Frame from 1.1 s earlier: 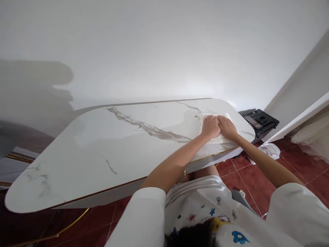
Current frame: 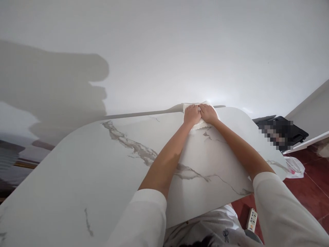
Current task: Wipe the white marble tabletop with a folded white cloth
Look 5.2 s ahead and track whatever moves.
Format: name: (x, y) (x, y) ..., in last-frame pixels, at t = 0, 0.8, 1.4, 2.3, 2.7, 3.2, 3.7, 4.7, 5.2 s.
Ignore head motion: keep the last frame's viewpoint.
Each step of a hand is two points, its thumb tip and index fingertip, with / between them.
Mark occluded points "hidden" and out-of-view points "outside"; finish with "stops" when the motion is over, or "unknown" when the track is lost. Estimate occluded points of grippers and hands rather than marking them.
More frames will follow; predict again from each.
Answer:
folded white cloth: (198, 115) (211, 132) (223, 168) (193, 125) (185, 117) (176, 121) (182, 137) (167, 165) (167, 127)
left hand: (198, 110)/(200, 109) (209, 128)/(210, 125) (220, 165)/(221, 152) (189, 121)/(193, 119) (182, 112)/(186, 112) (173, 117)/(176, 115) (177, 134)/(182, 130) (159, 161)/(168, 150) (161, 123)/(167, 119)
right hand: (201, 109)/(198, 107) (212, 127)/(207, 121) (223, 164)/(217, 150) (193, 120)/(190, 116) (187, 111)/(184, 109) (176, 116)/(174, 112) (181, 133)/(180, 126) (165, 160)/(165, 147) (164, 122)/(165, 118)

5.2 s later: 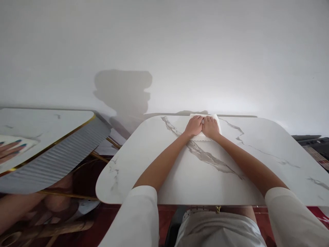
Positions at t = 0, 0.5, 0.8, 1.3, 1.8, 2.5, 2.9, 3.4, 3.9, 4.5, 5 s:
folded white cloth: (204, 127) (193, 120) (191, 125) (194, 148) (180, 176) (184, 129) (177, 122) (168, 135) (164, 172) (150, 154) (163, 128)
left hand: (201, 123)/(205, 120) (190, 117)/(194, 116) (188, 122)/(192, 120) (190, 144)/(196, 138) (174, 172)/(180, 158) (180, 126)/(185, 124) (172, 119)/(177, 117) (164, 132)/(170, 127) (159, 167)/(166, 153) (144, 150)/(150, 141) (159, 124)/(164, 119)
right hand: (203, 123)/(203, 120) (193, 117)/(193, 115) (190, 122)/(190, 118) (194, 143)/(194, 136) (178, 171)/(179, 156) (183, 126)/(183, 121) (176, 118)/(176, 115) (167, 132)/(168, 125) (163, 166)/(164, 152) (148, 149)/(149, 141) (161, 125)/(164, 120)

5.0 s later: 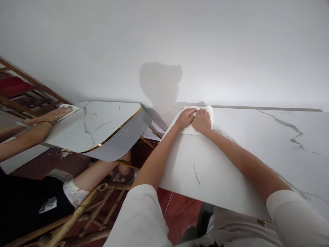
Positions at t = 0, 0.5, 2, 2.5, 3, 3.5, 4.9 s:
folded white cloth: (196, 120) (192, 115) (184, 134) (190, 114) (203, 117) (189, 141) (198, 122)
left hand: (193, 115)/(198, 111) (189, 111)/(194, 107) (180, 129)/(185, 123) (188, 110)/(192, 104) (199, 113)/(204, 108) (186, 136)/(193, 128) (195, 117)/(199, 113)
right hand: (196, 116)/(198, 111) (190, 112)/(193, 107) (184, 129)/(184, 128) (191, 110)/(191, 105) (202, 114)/(203, 107) (187, 138)/(189, 128) (197, 117)/(196, 113)

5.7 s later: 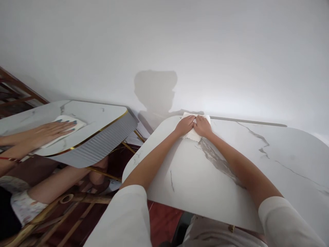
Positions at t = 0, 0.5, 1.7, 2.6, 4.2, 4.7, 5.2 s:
folded white cloth: (195, 127) (184, 149) (195, 136) (214, 129) (216, 156) (219, 150) (220, 150)
left hand: (192, 122)/(197, 118) (183, 143)/(189, 135) (194, 130)/(198, 126) (212, 124)/(215, 121) (217, 150)/(220, 143) (219, 144)/(220, 137) (219, 142)/(221, 136)
right hand: (195, 123)/(196, 118) (184, 145)/(187, 134) (197, 131)/(195, 124) (214, 125)/(214, 119) (222, 153)/(217, 141) unknown

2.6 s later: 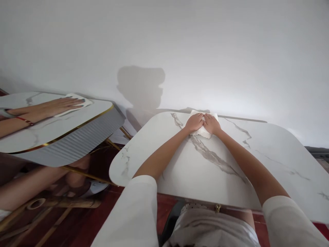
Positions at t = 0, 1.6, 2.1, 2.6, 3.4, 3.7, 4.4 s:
folded white cloth: (204, 124) (205, 148) (208, 143) (208, 143) (195, 121) (201, 118) (203, 130)
left hand: (201, 120)/(205, 117) (206, 143)/(208, 136) (208, 137)/(209, 131) (207, 135)/(209, 130) (194, 115)/(196, 116) (200, 113)/(202, 114) (202, 124)/(205, 122)
right hand: (204, 121)/(204, 115) (210, 145)/(206, 134) unknown

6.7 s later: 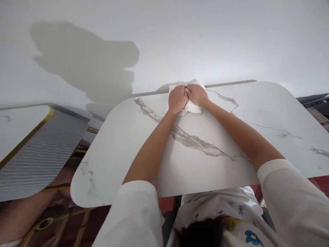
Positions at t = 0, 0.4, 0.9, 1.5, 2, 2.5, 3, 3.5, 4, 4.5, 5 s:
folded white cloth: (188, 98) (190, 106) (184, 136) (197, 155) (190, 116) (185, 100) (203, 99) (207, 113) (198, 150) (211, 161) (205, 120)
left hand: (185, 91)/(189, 90) (187, 99)/(192, 97) (182, 130)/(184, 119) (194, 148)/(191, 133) (187, 110)/(190, 106) (184, 93)/(186, 90) (203, 93)/(204, 89) (205, 105)/(206, 99) (194, 141)/(197, 127) (207, 153)/(208, 135) (201, 111)/(202, 102)
right hand: (189, 89)/(186, 92) (191, 96)/(189, 98) (185, 128)/(180, 122) (197, 146)/(188, 135) (192, 107)/(185, 105) (188, 89)/(182, 89) (207, 90)/(201, 87) (209, 104)/(204, 98) (201, 141)/(193, 128) (216, 151)/(205, 137) (207, 109)/(199, 104)

